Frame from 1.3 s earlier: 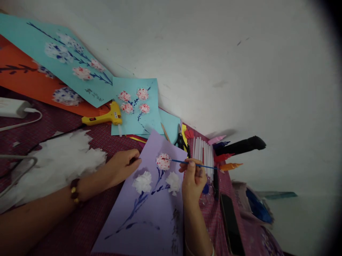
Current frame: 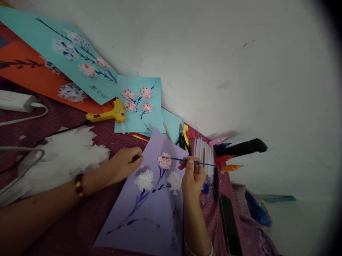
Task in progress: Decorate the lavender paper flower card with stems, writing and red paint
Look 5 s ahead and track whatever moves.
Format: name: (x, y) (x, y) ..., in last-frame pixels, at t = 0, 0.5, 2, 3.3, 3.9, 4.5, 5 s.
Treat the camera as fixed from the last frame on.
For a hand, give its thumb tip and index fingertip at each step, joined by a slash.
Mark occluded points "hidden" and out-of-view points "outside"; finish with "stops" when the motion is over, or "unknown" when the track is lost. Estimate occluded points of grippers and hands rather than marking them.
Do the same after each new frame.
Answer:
right hand: (190, 158)/(185, 160) (191, 158)/(185, 159) (193, 159)/(187, 160) (198, 160)/(191, 161) stops

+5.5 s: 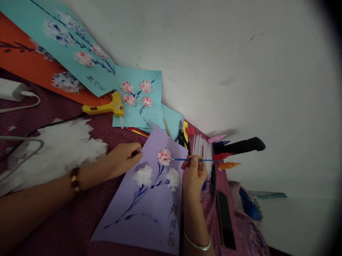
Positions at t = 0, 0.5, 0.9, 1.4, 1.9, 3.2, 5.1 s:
blue-handled paintbrush: (192, 160) (193, 160) (193, 160) (189, 159) (188, 160) (186, 160) (228, 190)
right hand: (196, 157)/(190, 159) (195, 157)/(189, 159) (195, 157)/(189, 159) (190, 157)/(184, 160) (189, 157)/(184, 160) (187, 156)/(182, 160) (236, 188)/(231, 191)

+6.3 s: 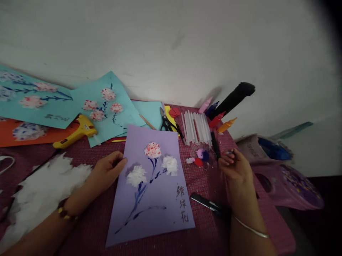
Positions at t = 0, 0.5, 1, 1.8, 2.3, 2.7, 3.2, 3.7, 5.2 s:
blue-handled paintbrush: (228, 153) (199, 147) (182, 153) (181, 154) (182, 154) (179, 154) (182, 152) (180, 153) (177, 154)
left hand: (127, 160)/(122, 165) (127, 159)/(120, 167) (123, 161)/(115, 169) (126, 160)/(119, 167) stops
right hand: (231, 148)/(235, 154) (207, 145)/(207, 147) (188, 152)/(186, 152) (186, 152)/(183, 154) (187, 153)/(183, 153) (183, 153)/(180, 154) (187, 151)/(185, 151) (183, 151)/(180, 152) (181, 152)/(179, 153)

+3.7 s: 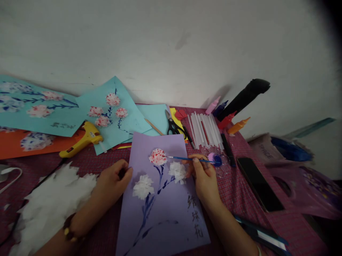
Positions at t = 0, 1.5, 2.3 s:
blue-handled paintbrush: (191, 159) (187, 161) (208, 160)
right hand: (194, 158)/(191, 158) (192, 159)/(189, 159) (220, 157)/(215, 158)

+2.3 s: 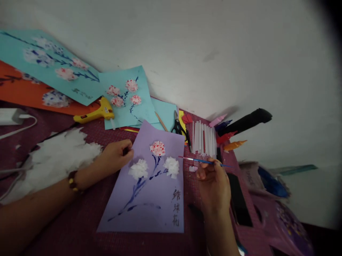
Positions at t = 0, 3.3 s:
blue-handled paintbrush: (203, 161) (65, 63)
left hand: (132, 151)/(127, 154) (94, 97)/(96, 106)
right hand: (214, 161)/(210, 162) (206, 146)/(204, 145)

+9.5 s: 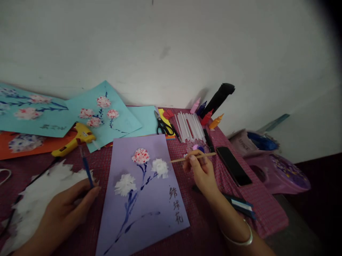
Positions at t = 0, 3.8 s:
blue-handled paintbrush: (86, 165) (102, 181)
wooden-handled paintbrush: (192, 157) (184, 162)
left hand: (98, 190)/(97, 194) (104, 201)/(103, 212)
right hand: (191, 155)/(187, 160) (178, 164)/(175, 162)

